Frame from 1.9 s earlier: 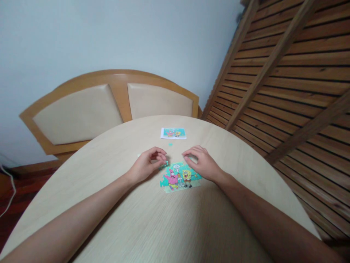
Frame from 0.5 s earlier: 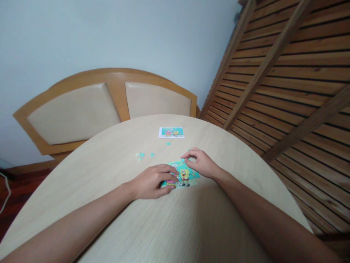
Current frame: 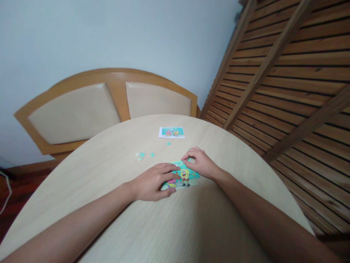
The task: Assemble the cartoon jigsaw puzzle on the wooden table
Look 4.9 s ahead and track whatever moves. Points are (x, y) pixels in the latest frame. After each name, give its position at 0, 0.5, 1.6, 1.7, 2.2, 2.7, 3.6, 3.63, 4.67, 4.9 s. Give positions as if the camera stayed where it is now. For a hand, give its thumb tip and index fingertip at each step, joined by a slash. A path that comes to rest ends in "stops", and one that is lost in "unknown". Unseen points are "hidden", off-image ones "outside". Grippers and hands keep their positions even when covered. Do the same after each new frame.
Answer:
partly assembled cartoon jigsaw puzzle: (180, 175) (180, 176) (178, 173) (178, 172) (178, 169) (178, 169) (178, 169) (178, 169) (171, 178) (170, 177)
pale green puzzle piece: (138, 154) (138, 154) (139, 153) (140, 153) (159, 177) (160, 178) (162, 179) (162, 179) hidden hidden
left hand: (173, 191)/(182, 181) (175, 189)/(183, 179) (139, 154)/(138, 154) (140, 153)/(141, 153) (159, 175)/(157, 178) (160, 176)/(157, 179) (160, 179)/(158, 179) (159, 178)/(158, 178) (140, 161)/(139, 161) (140, 161)/(140, 160)
right hand: (184, 161)/(182, 162) (182, 162)/(183, 164) (178, 172)/(176, 165) (178, 171)/(176, 163) (179, 168)/(177, 161) (179, 168)/(177, 161) (179, 168)/(177, 161) (179, 168)/(177, 161) (177, 179)/(169, 168) (175, 180)/(168, 168)

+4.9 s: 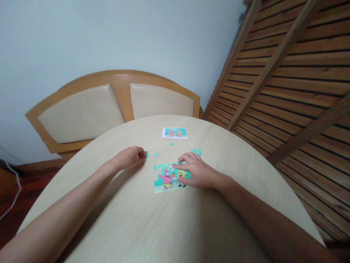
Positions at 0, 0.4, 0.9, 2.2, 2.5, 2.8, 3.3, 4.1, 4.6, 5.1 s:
pale green puzzle piece: (145, 159) (146, 159) (150, 160) (168, 161) (178, 165) (185, 169) (188, 178) (189, 180) hidden hidden
left hand: (144, 161)/(144, 159) (144, 162)/(145, 160) (148, 165)/(148, 164) (168, 160)/(166, 162) (178, 170)/(178, 167) (179, 185)/(185, 179) (179, 184)/(184, 179) (180, 184)/(185, 179) (180, 187)/(186, 179) (182, 202)/(191, 189)
right hand: (178, 180)/(171, 168) (179, 180)/(174, 168) (177, 180)/(172, 167) (176, 169)/(174, 164) (179, 163)/(178, 164) (186, 167)/(184, 169) (187, 179)/(187, 179) (189, 184)/(188, 175) (199, 153)/(196, 153) (194, 160)/(192, 155)

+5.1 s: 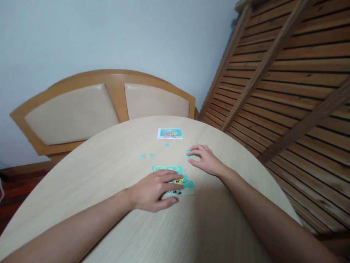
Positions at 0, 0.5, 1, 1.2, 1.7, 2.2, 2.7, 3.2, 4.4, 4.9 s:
partly assembled cartoon jigsaw puzzle: (173, 181) (174, 181) (172, 177) (173, 175) (174, 177) (170, 176) (171, 175) (172, 172) stops
teal puzzle piece: (188, 157) (187, 158) (182, 161) (182, 160) (168, 154) (164, 160) (161, 167) (160, 166) hidden hidden
teal puzzle piece: (151, 156) (151, 156) (151, 156) (151, 156) (151, 156) hidden hidden hidden (152, 155) (157, 159)
left hand: (176, 203)/(185, 189) (180, 208)/(186, 189) (188, 207)/(186, 186) (186, 208)/(186, 182) (165, 169)/(165, 168) (162, 159)/(163, 161) (159, 169)/(162, 171) (160, 164)/(163, 167) (152, 157)/(156, 154) (157, 159)/(160, 159)
right hand: (189, 160)/(187, 156) (187, 157)/(185, 155) (183, 160)/(182, 159) (183, 160)/(182, 160) (169, 154)/(169, 153) (165, 167)/(165, 159) (167, 171)/(165, 166) (167, 170)/(167, 170) (165, 175)/(163, 169) (165, 174)/(163, 169)

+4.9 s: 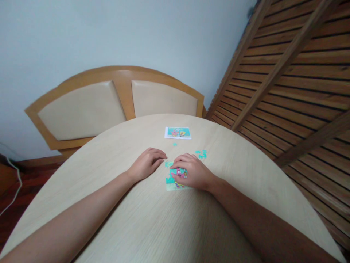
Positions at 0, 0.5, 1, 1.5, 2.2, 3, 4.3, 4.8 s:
teal puzzle piece: hidden (149, 155) (152, 159) (165, 163) (186, 156) (197, 157) (201, 162) (201, 162)
left hand: (164, 160)/(167, 160) (149, 158)/(151, 151) (149, 160)/(152, 161) (164, 160)/(164, 163) (163, 162)/(166, 159) (162, 156)/(166, 157) (161, 157)/(164, 157) (169, 170)/(174, 165)
right hand: (173, 176)/(171, 170) (173, 176)/(171, 170) (173, 175)/(171, 170) (174, 172)/(172, 167) (189, 156)/(186, 155) (199, 158)/(195, 158) (205, 156)/(200, 150) (208, 154)/(203, 151)

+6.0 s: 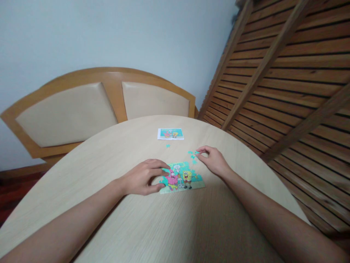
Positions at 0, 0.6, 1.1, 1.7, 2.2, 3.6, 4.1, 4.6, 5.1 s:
teal puzzle piece: (168, 146) (168, 146) (168, 146) (168, 146) (168, 146) (185, 160) (188, 166) (188, 168) (197, 156)
left hand: (163, 185)/(171, 178) (164, 184)/(169, 179) (164, 183)/(169, 179) (162, 174)/(166, 176) (162, 175)/(167, 176) stops
right hand: (197, 154)/(196, 152) (200, 152)/(196, 150) (203, 152)/(196, 151) (204, 151)/(197, 151) (198, 151)/(194, 150) (186, 159)/(184, 159) (189, 165)/(187, 167) (187, 168)/(188, 171) (198, 156)/(196, 157)

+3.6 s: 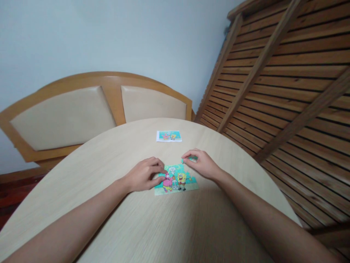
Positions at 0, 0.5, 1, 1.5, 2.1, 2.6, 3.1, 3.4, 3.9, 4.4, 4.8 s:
teal puzzle piece: (183, 161) (186, 166) (186, 168) (194, 157) (196, 158) (195, 160) hidden hidden hidden hidden hidden
teal puzzle piece: (190, 158) (190, 158) (190, 158) (190, 158) (190, 158) (190, 158) (189, 159) (188, 162) (187, 163) (186, 162) (185, 165)
right hand: (184, 160)/(182, 160) (187, 166)/(184, 167) (185, 169)/(186, 171) (195, 157)/(194, 159) (199, 158)/(197, 158) (198, 160)/(197, 160) (190, 161)/(188, 160) (190, 161)/(187, 160) (188, 165)/(187, 162) (187, 162)/(186, 163) (186, 164)/(185, 165)

